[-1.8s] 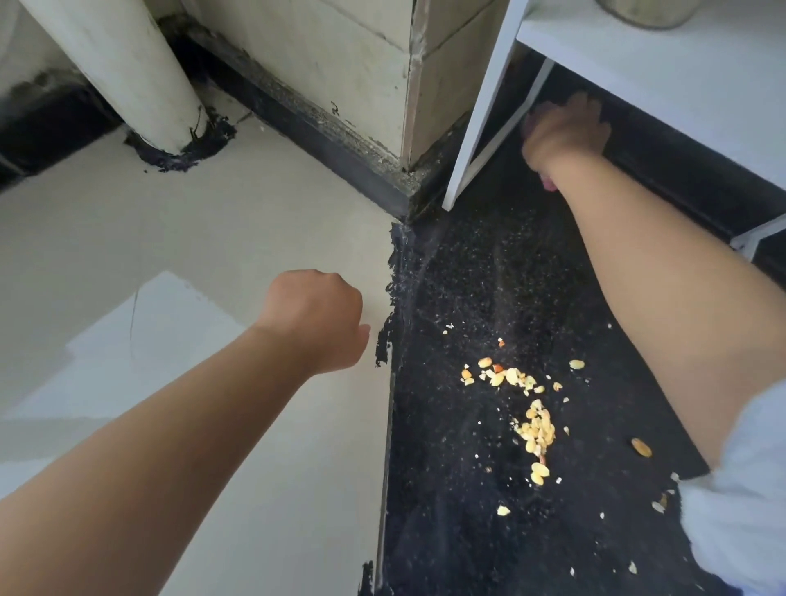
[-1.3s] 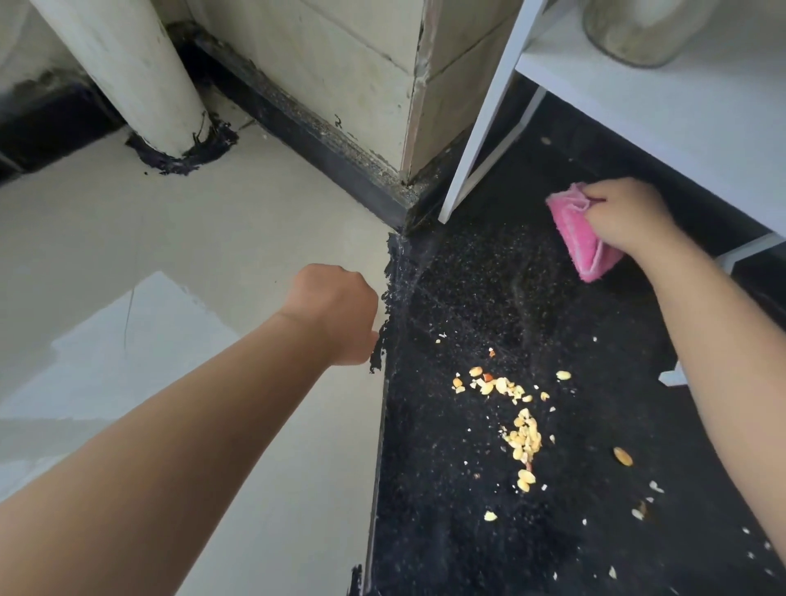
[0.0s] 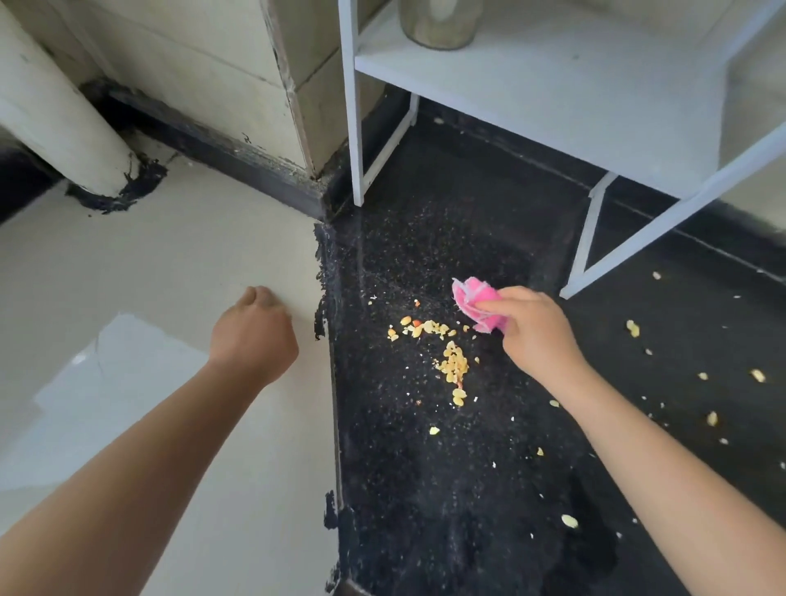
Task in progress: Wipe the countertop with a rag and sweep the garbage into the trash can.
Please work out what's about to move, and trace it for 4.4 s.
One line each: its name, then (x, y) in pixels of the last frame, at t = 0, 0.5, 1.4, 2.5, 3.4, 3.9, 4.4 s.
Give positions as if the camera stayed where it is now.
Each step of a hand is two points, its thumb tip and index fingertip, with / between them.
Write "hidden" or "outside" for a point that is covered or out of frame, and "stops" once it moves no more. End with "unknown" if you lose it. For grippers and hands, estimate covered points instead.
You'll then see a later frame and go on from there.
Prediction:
pink rag: (476, 302) (330, 281) (451, 335) (440, 369) (439, 470) (628, 529) (390, 555)
left hand: (270, 317)/(275, 318) (270, 369)/(278, 338) (283, 374)/(271, 340) (287, 401)/(296, 349) (307, 418)/(314, 372) (362, 504)/(365, 430) outside/(339, 517)
right hand: (511, 317)/(471, 296) (333, 298)/(347, 263) (458, 367)/(458, 305) (432, 418)/(418, 371) (431, 535)/(426, 463) (643, 564)/(638, 525) outside/(400, 560)

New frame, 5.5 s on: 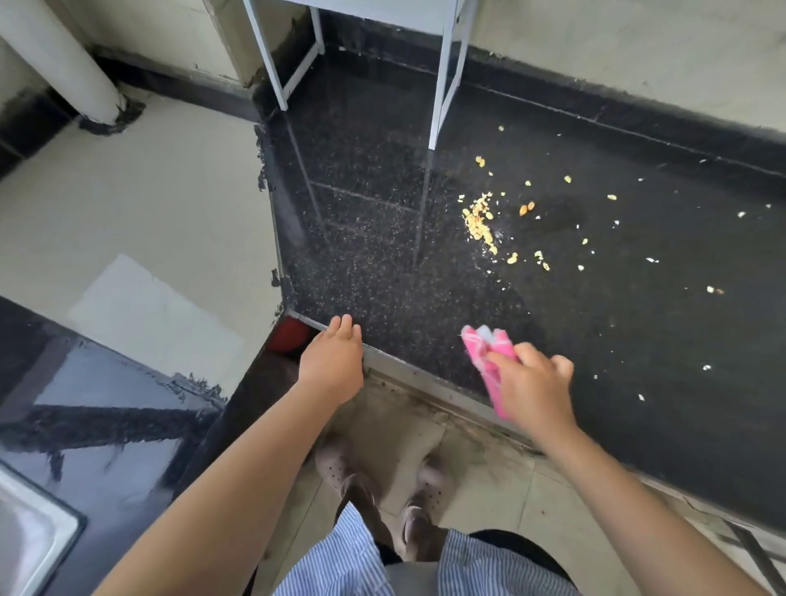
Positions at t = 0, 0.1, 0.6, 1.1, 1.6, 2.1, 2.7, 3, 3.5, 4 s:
pink rag: (488, 359) (542, 348) (460, 337) (565, 307) (424, 243) (581, 263) (495, 217) (585, 235) (417, 162) (582, 196)
pile of peanut crumbs: (479, 222) (479, 222) (479, 222) (479, 222) (479, 222) (479, 222) (509, 220) (556, 239) (626, 268) (626, 268)
left hand: (350, 349)/(358, 310) (348, 348)/(358, 309) (349, 354)/(355, 318) (355, 335)/(356, 313) (347, 252)/(347, 259) (385, 222)/(383, 198) (380, 221)/(385, 201) (376, 216)/(386, 200) (368, 203)/(373, 182) (398, 174)/(393, 149)
right hand: (492, 374)/(483, 372) (553, 361)/(537, 356) (471, 366)/(452, 337) (567, 292)/(560, 285) (424, 265)/(428, 231) (584, 270)/(580, 245) (481, 275)/(477, 247) (577, 313)/(565, 267) (420, 173)/(419, 160) (570, 219)/(577, 184)

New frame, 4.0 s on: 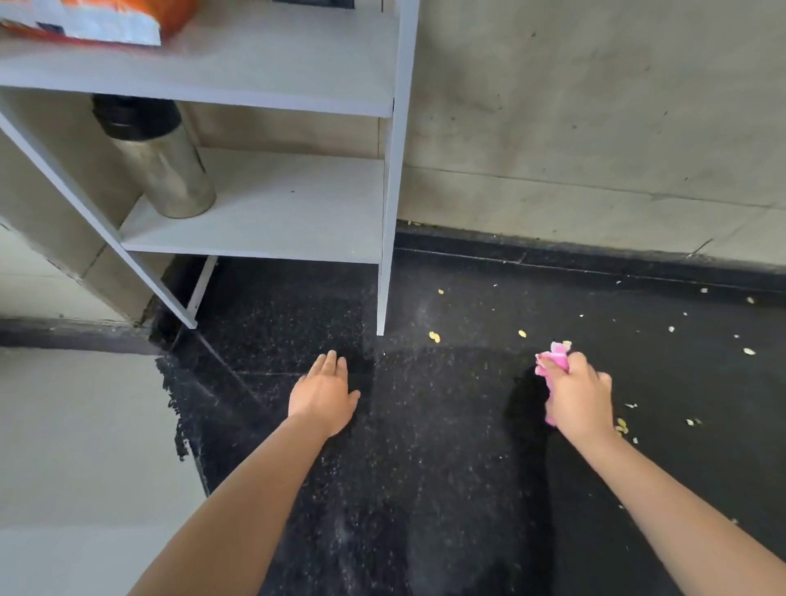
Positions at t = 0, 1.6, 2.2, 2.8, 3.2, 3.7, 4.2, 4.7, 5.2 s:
pink rag: (553, 366) (383, 296) (501, 303) (435, 309) (505, 332) (444, 269) (571, 303) (568, 331) (600, 382)
pile of peanut crumbs: (621, 428) (621, 428) (621, 428) (621, 428) (621, 428) (621, 428) (621, 428) (621, 428) (618, 446)
left hand: (356, 385)/(339, 350) (336, 381)/(345, 354) (351, 362)/(344, 364) (400, 363)/(410, 334) (401, 357)/(416, 331) (398, 362)/(417, 335) (416, 353)/(404, 357) (418, 365)/(420, 338) (490, 434)/(471, 396)
right hand: (552, 394)/(542, 351) (388, 312)/(384, 292) (499, 313)/(500, 292) (440, 316)/(416, 301) (499, 352)/(482, 333) (446, 288)/(436, 258) (568, 320)/(577, 302) (566, 370)/(553, 329) (607, 395)/(597, 375)

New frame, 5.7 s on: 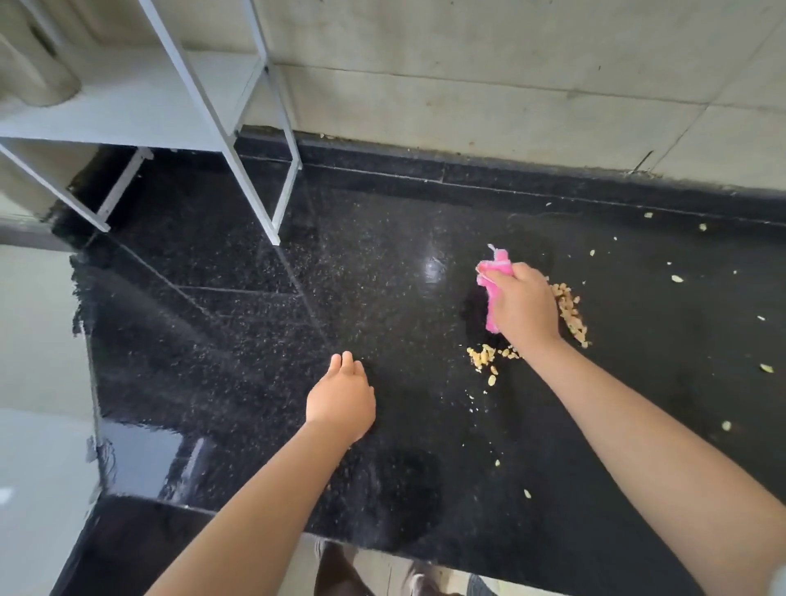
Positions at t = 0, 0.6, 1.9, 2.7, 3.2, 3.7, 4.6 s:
pink rag: (495, 281) (479, 273) (403, 400) (412, 417) (414, 403) (397, 447) (570, 360)
left hand: (367, 379)/(354, 352) (363, 390)/(353, 354) (343, 452)/(328, 414) (338, 458)/(329, 409) (335, 461)/(328, 410) (333, 464)/(328, 411) (354, 452)/(349, 410)
right hand: (496, 295)/(485, 262) (481, 284)/(477, 259) (429, 480)/(402, 427) (425, 394)/(418, 383) (426, 452)/(426, 464) (403, 509)/(406, 461) (590, 371)/(600, 356)

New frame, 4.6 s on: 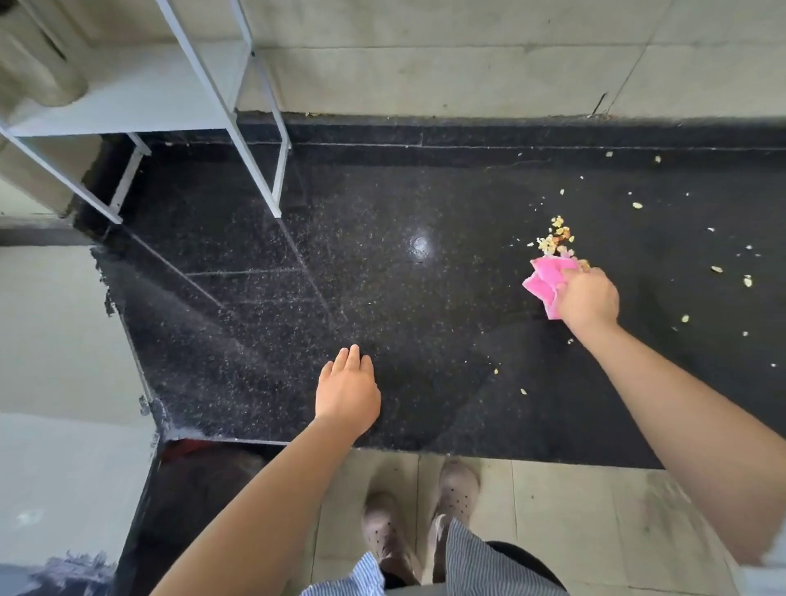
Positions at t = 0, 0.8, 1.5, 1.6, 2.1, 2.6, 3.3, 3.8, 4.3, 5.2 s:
pink rag: (549, 281) (557, 317) (529, 390) (577, 374) (492, 418) (571, 407) (574, 396) (625, 336) (621, 308) (636, 282)
left hand: (372, 374)/(363, 345) (371, 385)/(365, 348) (371, 388)/(366, 349) (372, 391)/(366, 350) (382, 384)/(368, 350) (492, 386)/(471, 355) (508, 401)/(472, 365) (505, 404)/(475, 365) (497, 371)/(477, 353) (455, 259)/(440, 229)
right hand: (566, 286)/(574, 274) (574, 335)/(582, 318) (550, 387)/(551, 389) (596, 378)/(593, 375) (506, 466)/(507, 440) (587, 422)/(580, 417) (604, 421)/(604, 417) (646, 343)/(629, 345) (634, 319)/(625, 318) (639, 297)/(637, 311)

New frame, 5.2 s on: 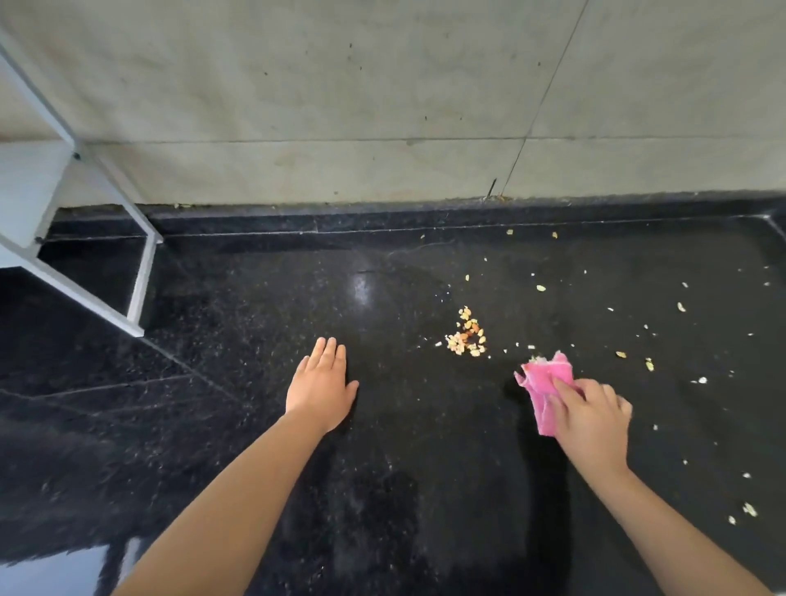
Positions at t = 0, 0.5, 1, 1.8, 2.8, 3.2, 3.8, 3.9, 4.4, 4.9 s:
pink rag: (547, 386) (399, 319) (525, 342) (457, 263) (498, 310) (419, 334) (553, 300) (561, 275) (510, 247) (579, 258)
pile of peanut crumbs: (468, 337) (512, 355) hidden hidden (570, 377) stops
left hand: (355, 374)/(337, 336) (353, 385)/(342, 341) (353, 349)/(339, 306) (347, 355)/(340, 310) (346, 355)/(342, 331) (350, 357)/(336, 324) (404, 326)/(394, 307) (443, 316)/(421, 289) (460, 327)/(432, 290) (460, 329)/(431, 290)
right hand: (550, 408)/(551, 415) (410, 329)/(416, 315) (530, 356)/(534, 369) (466, 266)/(470, 247) (511, 309)/(513, 311) (424, 366)/(431, 351) (568, 294)/(556, 291) (575, 269)/(560, 262) (515, 247)/(512, 233) (584, 244)/(556, 242)

